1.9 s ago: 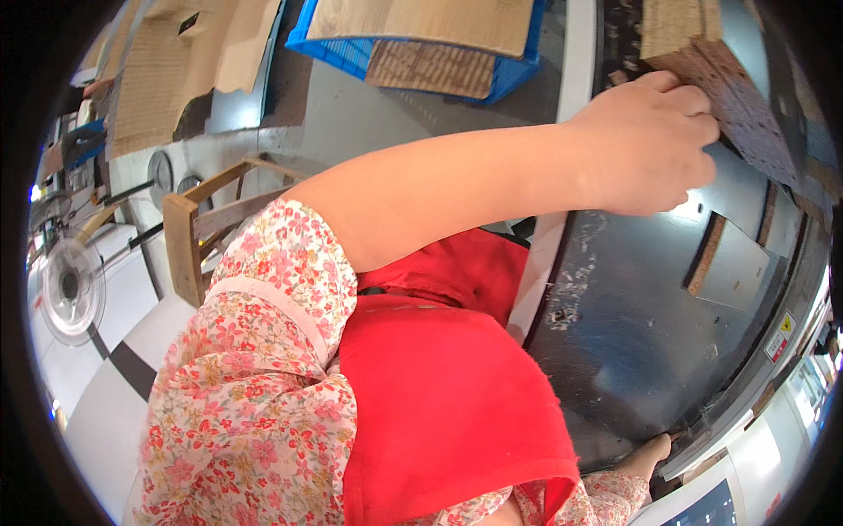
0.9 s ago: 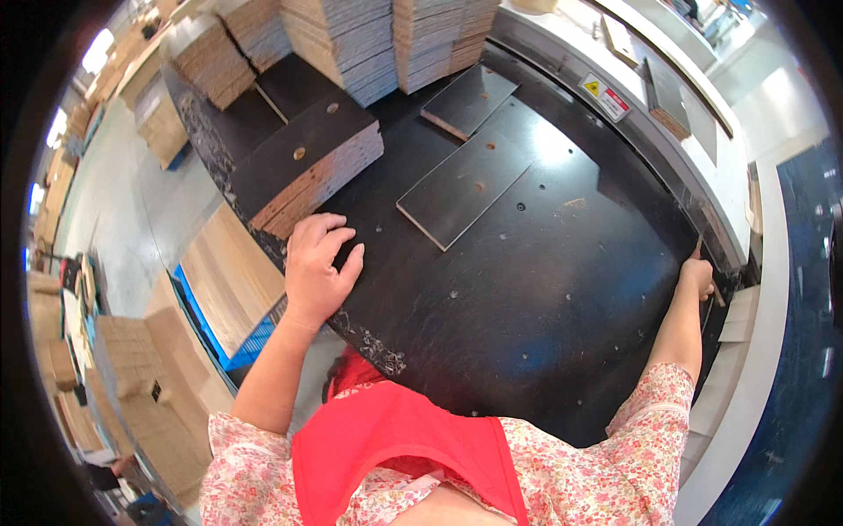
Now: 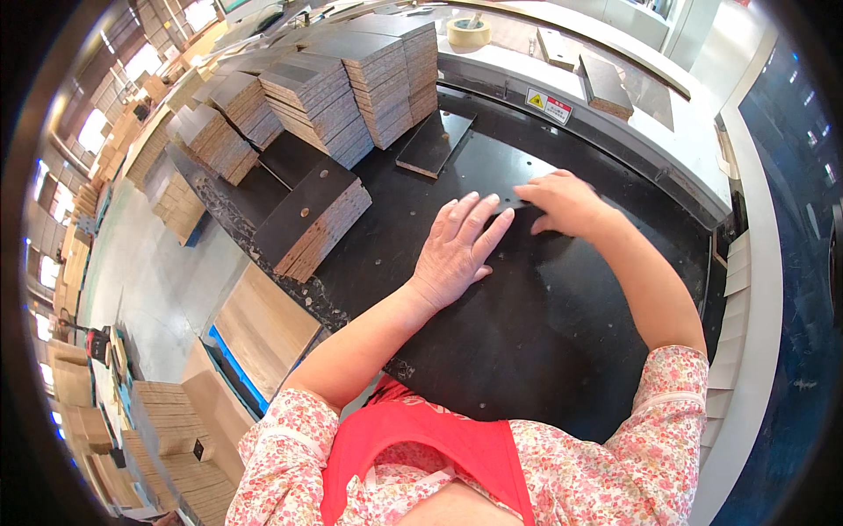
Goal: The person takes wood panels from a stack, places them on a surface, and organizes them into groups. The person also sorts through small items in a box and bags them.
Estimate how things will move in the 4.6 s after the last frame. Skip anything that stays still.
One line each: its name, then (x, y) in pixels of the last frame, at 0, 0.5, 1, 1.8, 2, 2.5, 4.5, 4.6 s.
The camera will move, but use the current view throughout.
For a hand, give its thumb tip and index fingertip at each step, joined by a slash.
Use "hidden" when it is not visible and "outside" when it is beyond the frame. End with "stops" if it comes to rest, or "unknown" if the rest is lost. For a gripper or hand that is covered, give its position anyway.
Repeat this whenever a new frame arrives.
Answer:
black panel with two holes: (507, 221) (590, 184) (637, 156) (617, 156) (606, 149) (563, 159) (300, 217) (300, 217)
left hand: (485, 271)/(506, 213) (388, 288)/(382, 261) (380, 288)/(375, 267) (377, 285)/(372, 269) (378, 285)/(373, 269) (377, 285)/(372, 271) (391, 297)/(385, 287) (391, 297)/(386, 288)
right hand: (542, 226)/(527, 191) (611, 189)/(612, 180) (637, 166)/(639, 167) (620, 169)/(628, 172) (612, 161)/(612, 162) (584, 151)/(568, 150) (436, 133)/(452, 122) (452, 132)/(467, 119)

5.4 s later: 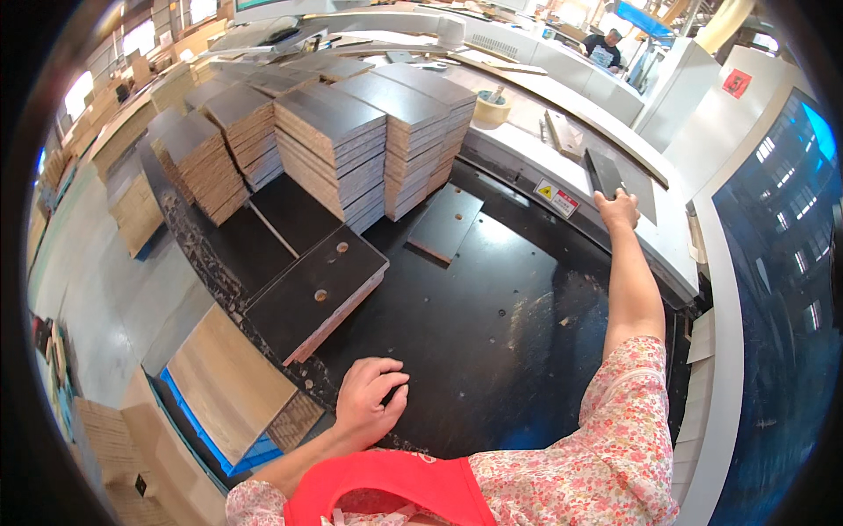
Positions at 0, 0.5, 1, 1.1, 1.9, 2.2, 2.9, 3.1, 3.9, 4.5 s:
small black panel: (445, 224) (445, 224) (458, 226) (461, 230) (476, 212) (482, 216) hidden hidden hidden hidden
small stack of black panels: (606, 176) (579, 182) (500, 195) (492, 195) (479, 202) (487, 207) (609, 159) (610, 166) (611, 170) (610, 174)
left hand: (402, 389)/(402, 380) (446, 274)/(431, 241) (454, 261)/(439, 233) (455, 261)/(445, 234) (447, 274)/(439, 242) (446, 281)/(444, 261) (451, 291)/(452, 280) (451, 293)/(452, 283) unknown
right hand: (592, 195)/(617, 189) (598, 211)/(594, 221) (505, 218)/(516, 219) (492, 219)/(512, 217) (460, 244)/(500, 216) (480, 244)/(507, 223) (603, 186)/(630, 178) (601, 187)/(628, 182) (601, 173)/(626, 180) (614, 197)/(632, 198)

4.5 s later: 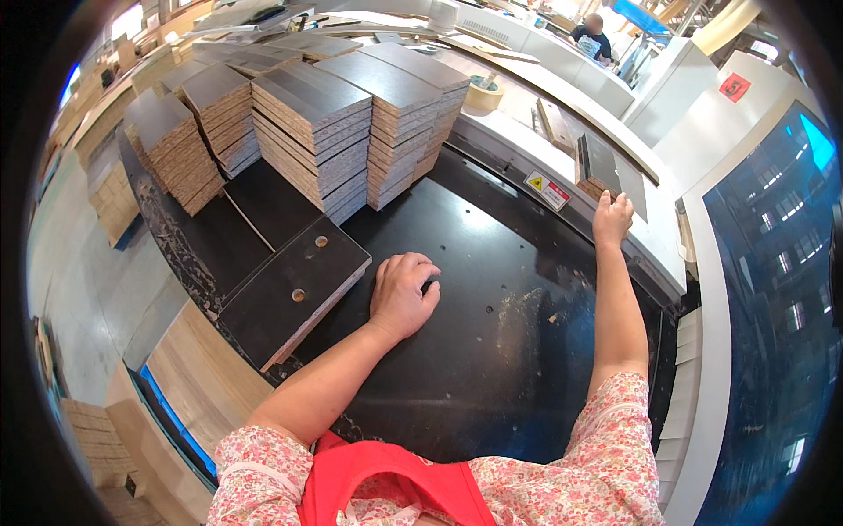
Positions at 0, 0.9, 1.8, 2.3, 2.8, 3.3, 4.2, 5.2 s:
yellow air blow gun: hidden outside outside outside outside (616, 514) outside hidden
left hand: (434, 286)/(435, 275) (362, 363)/(364, 364) (340, 360)/(342, 343) (349, 354)/(341, 336) (349, 347)/(339, 326) (349, 345)/(341, 330) (328, 405)/(301, 377) (233, 330)/(237, 318)
right hand: (603, 190)/(620, 192) (447, 417)/(443, 403) (572, 524)/outside (453, 510)/(466, 502) outside (607, 500)/(605, 495) (439, 460)/(439, 452) (380, 215)/(375, 229)

